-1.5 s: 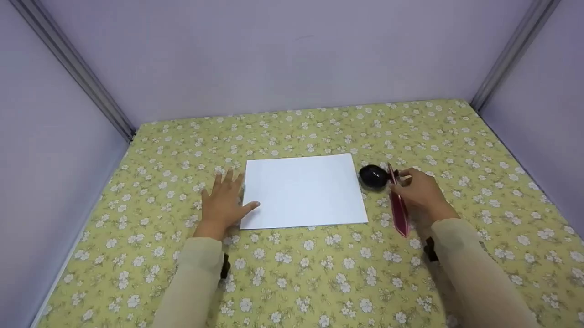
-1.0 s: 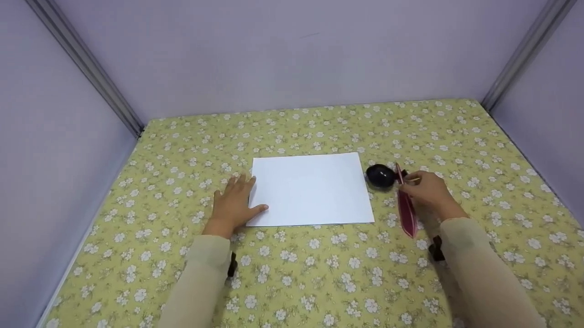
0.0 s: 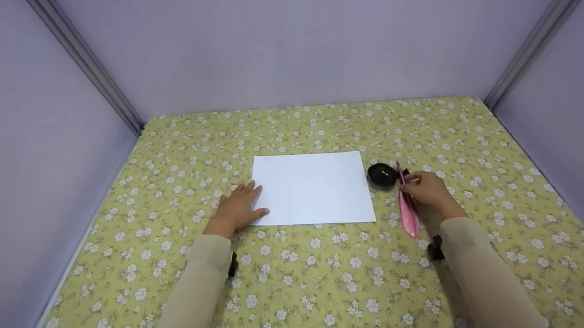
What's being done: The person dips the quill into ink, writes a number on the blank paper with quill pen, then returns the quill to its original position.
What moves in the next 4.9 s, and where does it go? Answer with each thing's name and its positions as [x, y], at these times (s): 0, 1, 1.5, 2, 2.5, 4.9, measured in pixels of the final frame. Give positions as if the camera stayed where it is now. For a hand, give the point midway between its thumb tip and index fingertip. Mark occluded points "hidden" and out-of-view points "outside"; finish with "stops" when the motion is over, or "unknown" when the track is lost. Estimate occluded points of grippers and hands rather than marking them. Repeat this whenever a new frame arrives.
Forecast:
maroon feather quill pen: [406, 202] [417, 199] [404, 194] [404, 187] [413, 173] hidden
right hand: [401, 183] [412, 173] [412, 172] [408, 173] [412, 167] unknown

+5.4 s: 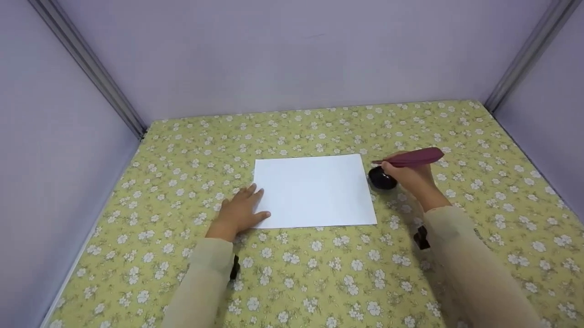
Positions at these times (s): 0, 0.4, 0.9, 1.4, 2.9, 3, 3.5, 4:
maroon feather quill pen: [409, 159] [388, 155] [369, 154] [359, 158] [341, 168] [341, 168] [342, 173] [344, 178]
right hand: [383, 162] [365, 159] [349, 160] [342, 164] [324, 176] [324, 177] [322, 184] [323, 191]

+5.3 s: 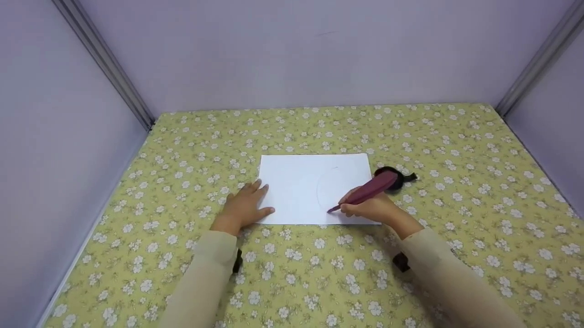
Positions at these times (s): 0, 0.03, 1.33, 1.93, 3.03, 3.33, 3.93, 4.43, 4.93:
maroon feather quill pen: [364, 192] [364, 192] [391, 197] [398, 190] [389, 178] [385, 176] [375, 173] [364, 175] [356, 179]
right hand: [340, 206] [341, 206] [364, 209] [371, 201] [364, 187] [361, 185] [352, 182] [342, 183] [334, 189]

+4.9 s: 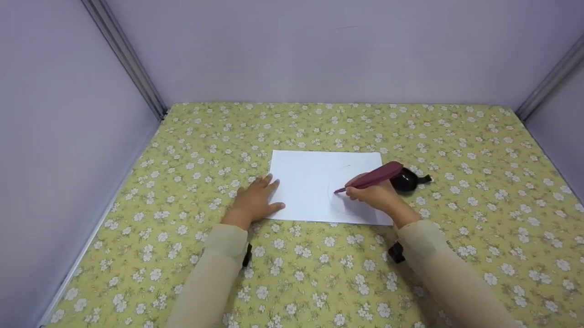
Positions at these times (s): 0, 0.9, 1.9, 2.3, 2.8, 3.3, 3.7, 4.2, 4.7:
maroon feather quill pen: [370, 179] [368, 184] [377, 150] [389, 146] [412, 146] [438, 153] [454, 163] [463, 170] [461, 170]
right hand: [346, 187] [343, 195] [341, 151] [355, 141] [377, 136] [401, 141] [419, 151] [427, 158] [426, 163]

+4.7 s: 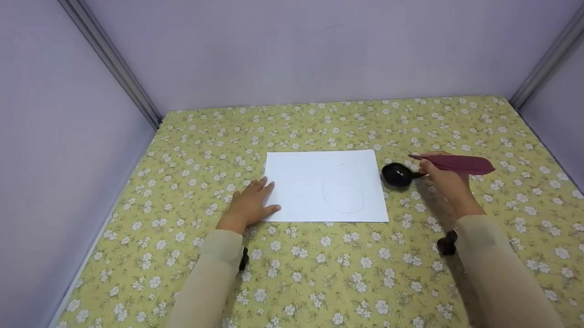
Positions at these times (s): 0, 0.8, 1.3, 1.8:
maroon feather quill pen: [454, 163] [441, 177] [430, 192] [426, 204]
right hand: [419, 157] [416, 172] [415, 187] [418, 194]

